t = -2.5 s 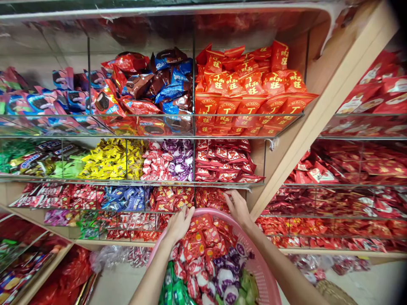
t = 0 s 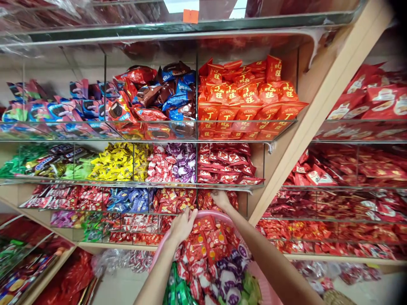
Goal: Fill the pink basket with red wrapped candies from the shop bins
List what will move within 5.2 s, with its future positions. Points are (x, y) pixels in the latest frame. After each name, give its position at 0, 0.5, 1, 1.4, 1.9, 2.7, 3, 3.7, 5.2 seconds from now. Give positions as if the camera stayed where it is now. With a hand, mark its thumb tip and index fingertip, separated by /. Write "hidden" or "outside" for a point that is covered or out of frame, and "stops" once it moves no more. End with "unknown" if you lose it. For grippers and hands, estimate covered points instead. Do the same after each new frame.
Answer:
red wrapped candy with yellow dot: hidden (222, 202) (222, 220) (220, 222) hidden hidden hidden hidden hidden
right hand: (209, 191)/(210, 191) (228, 202)/(230, 205) (231, 219)/(234, 223) (223, 221)/(227, 220) (215, 227)/(211, 219) (223, 203)/(220, 202) (225, 206)/(220, 200) (224, 200)/(221, 201) (210, 221)/(212, 216)

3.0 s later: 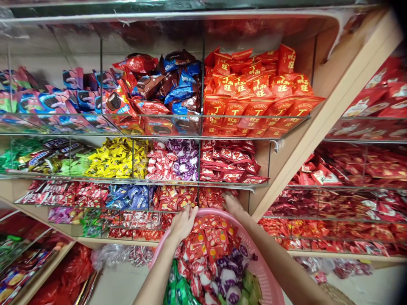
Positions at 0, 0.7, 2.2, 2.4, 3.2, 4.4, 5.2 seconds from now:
right hand: (225, 204)/(220, 198) (225, 198)/(222, 199) (211, 220)/(214, 214) (212, 216)/(212, 216) (204, 227)/(199, 219) (211, 244)/(205, 236) (222, 208)/(214, 203)

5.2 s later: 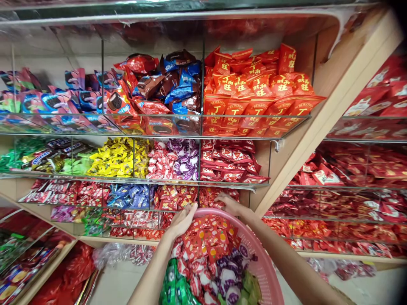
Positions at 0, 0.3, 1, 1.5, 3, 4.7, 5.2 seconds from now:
right hand: (223, 207)/(215, 203) (220, 213)/(213, 204) (221, 208)/(215, 200) (219, 205)/(218, 196) (211, 196)/(209, 198) (198, 255)/(192, 238) (194, 265)/(187, 243)

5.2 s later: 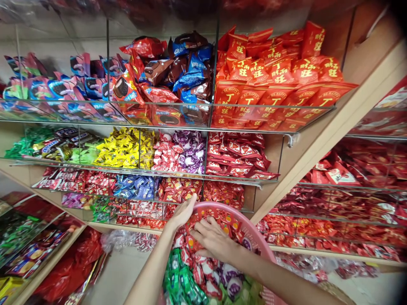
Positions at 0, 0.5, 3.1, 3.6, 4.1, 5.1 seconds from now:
red wrapped candy with yellow dot: hidden hidden hidden hidden (220, 195) (217, 243)
right hand: (197, 256)/(191, 234) (208, 204)/(205, 201) (204, 193)/(207, 192) (204, 193)/(206, 191) (223, 192)/(225, 198) (222, 245)/(222, 247)

